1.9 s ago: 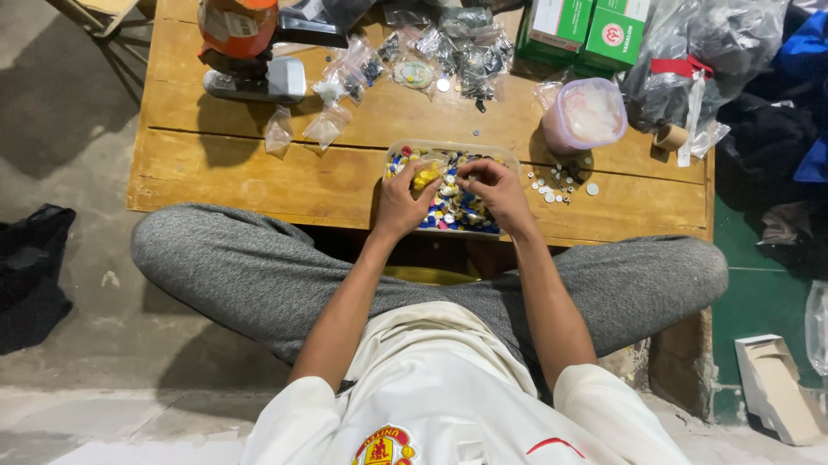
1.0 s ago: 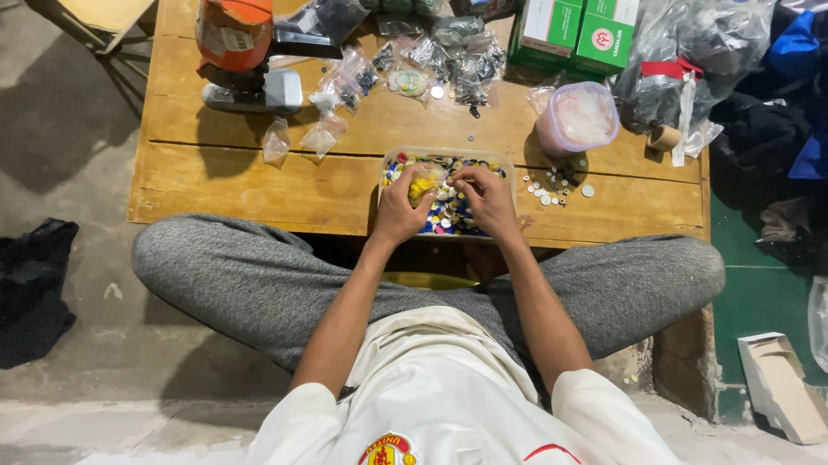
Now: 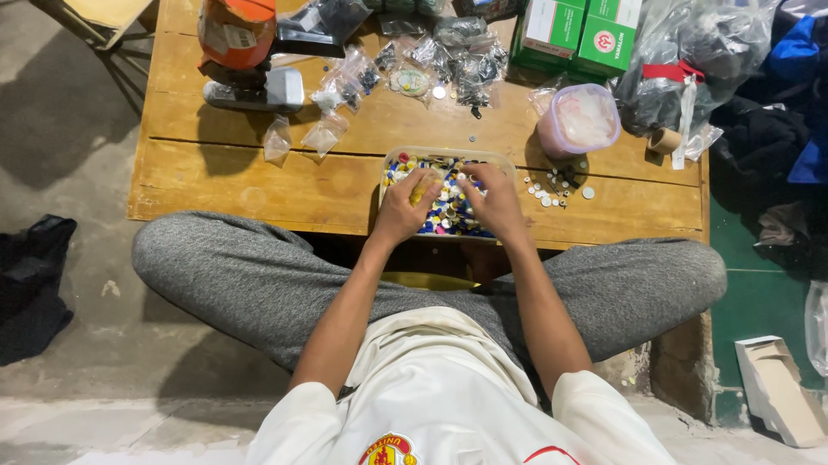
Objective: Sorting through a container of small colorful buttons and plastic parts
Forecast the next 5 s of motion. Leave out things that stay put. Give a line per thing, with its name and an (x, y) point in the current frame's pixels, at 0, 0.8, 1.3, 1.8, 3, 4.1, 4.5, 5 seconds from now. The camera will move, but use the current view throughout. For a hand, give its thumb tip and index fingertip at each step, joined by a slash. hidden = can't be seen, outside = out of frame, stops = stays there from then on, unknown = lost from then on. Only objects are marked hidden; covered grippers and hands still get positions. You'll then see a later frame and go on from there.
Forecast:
left hand: (443, 187)/(442, 177) (438, 189)/(431, 166) (438, 185)/(424, 164) (438, 186)/(423, 167) (449, 199)/(445, 182) (446, 191)/(438, 182) stops
right hand: (459, 181)/(460, 168) (476, 167)/(460, 162) (474, 190)/(464, 164) (477, 182)/(470, 156) (462, 180)/(465, 169) (442, 210)/(444, 196) (462, 181)/(455, 169) (456, 188)/(454, 170)

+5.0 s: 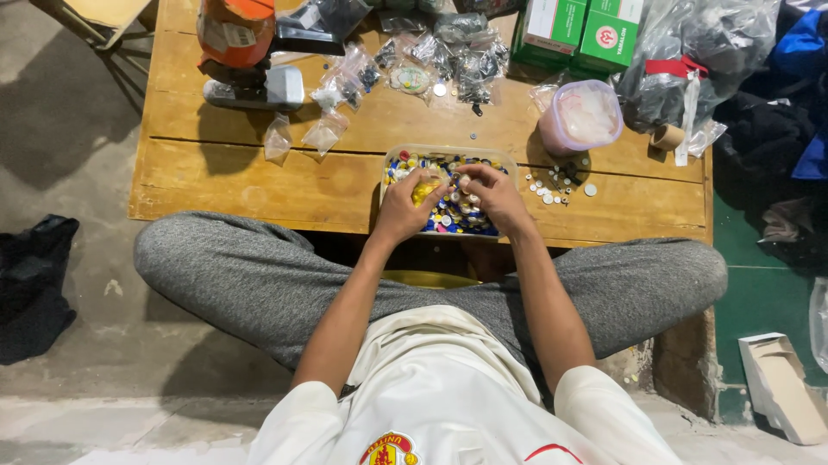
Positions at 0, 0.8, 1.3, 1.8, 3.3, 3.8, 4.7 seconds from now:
left hand: (451, 188)/(439, 182) (448, 190)/(439, 182) (448, 190)/(439, 182) (448, 189)/(440, 181) (431, 176)/(429, 167) stops
right hand: (457, 186)/(455, 168) (462, 181)/(457, 168) (460, 182)/(457, 167) (461, 185)/(457, 169) (432, 203)/(426, 191) (463, 167)/(453, 157) (469, 174)/(460, 154)

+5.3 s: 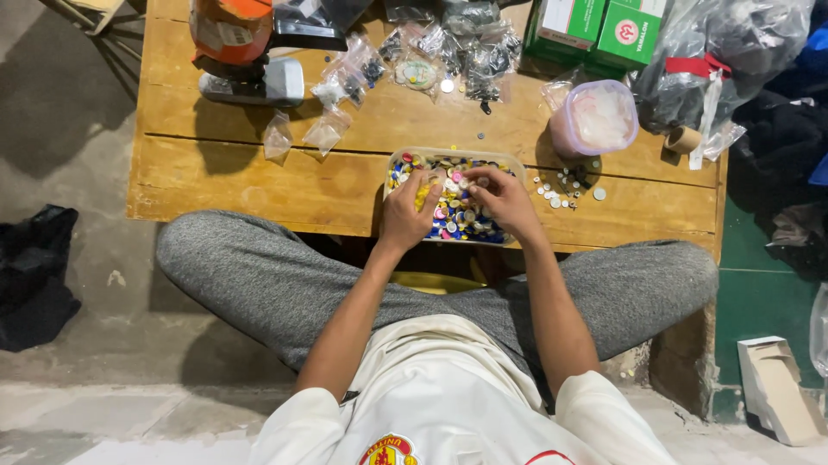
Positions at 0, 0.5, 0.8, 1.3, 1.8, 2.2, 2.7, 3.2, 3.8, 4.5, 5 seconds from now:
left hand: (440, 184)/(435, 180) (424, 180)/(423, 171) (421, 180)/(422, 172) (433, 178)/(435, 172) (444, 168)/(443, 161) (442, 168)/(437, 163) (449, 183)/(445, 167) (454, 201)/(456, 178) (445, 178)/(445, 168) (445, 177)/(442, 170) (448, 205)/(449, 194)
right hand: (469, 191)/(462, 172) (436, 207)/(426, 183) (435, 218)/(425, 195) (459, 190)/(449, 176) (476, 185)/(460, 168) (470, 183)/(456, 165) (467, 192)/(461, 182) (462, 183)/(455, 175) (452, 203)/(449, 175) (462, 195)/(452, 180) (470, 222)/(464, 210)

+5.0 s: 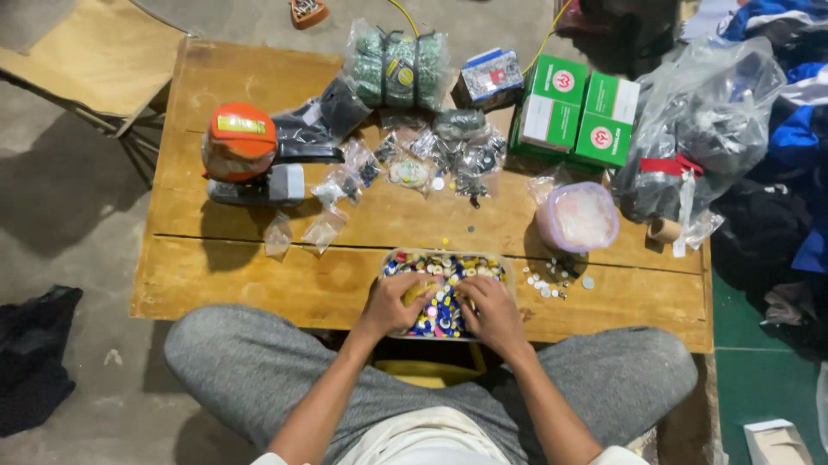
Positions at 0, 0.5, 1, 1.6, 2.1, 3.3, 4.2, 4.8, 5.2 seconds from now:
small clear plastic bag of yellow buttons: (417, 292) (413, 269) (414, 260) (414, 278) (417, 287) (424, 283) (423, 272) stops
left hand: (438, 292)/(439, 280) (433, 264)/(435, 256) (432, 257)/(432, 250) (435, 274)/(430, 268) (440, 284)/(434, 274) (445, 283)/(440, 274) (441, 284)/(428, 261) (442, 278)/(430, 263) (442, 276)/(430, 264)
right hand: (460, 300)/(454, 290) (463, 277)/(459, 268) (463, 270)/(459, 261) (463, 272)/(460, 263) (463, 274)/(460, 262) (459, 268)/(455, 262) (447, 276)/(445, 263) (456, 273)/(458, 257) (461, 273)/(458, 258)

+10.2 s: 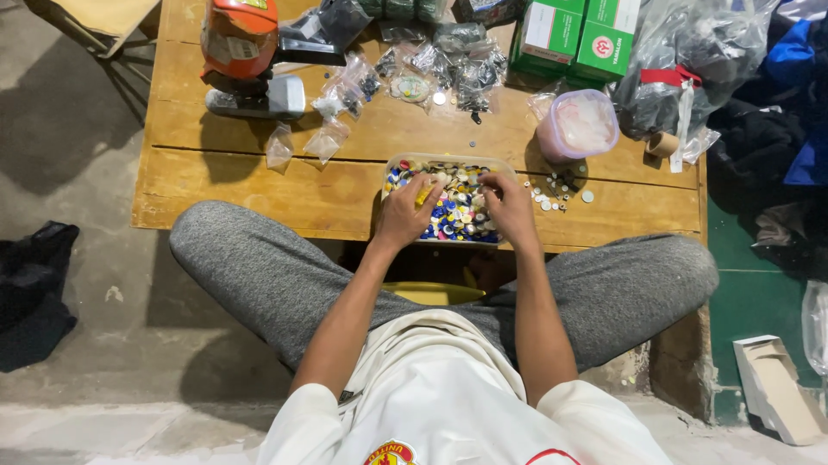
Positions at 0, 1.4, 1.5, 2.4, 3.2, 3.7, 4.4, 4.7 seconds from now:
right hand: (482, 192)/(474, 181) (447, 204)/(444, 189) (435, 221)/(435, 204) (471, 191)/(464, 178) (455, 201)/(455, 183) (459, 191)/(458, 179) (468, 181)/(465, 175) (480, 183)/(472, 169)

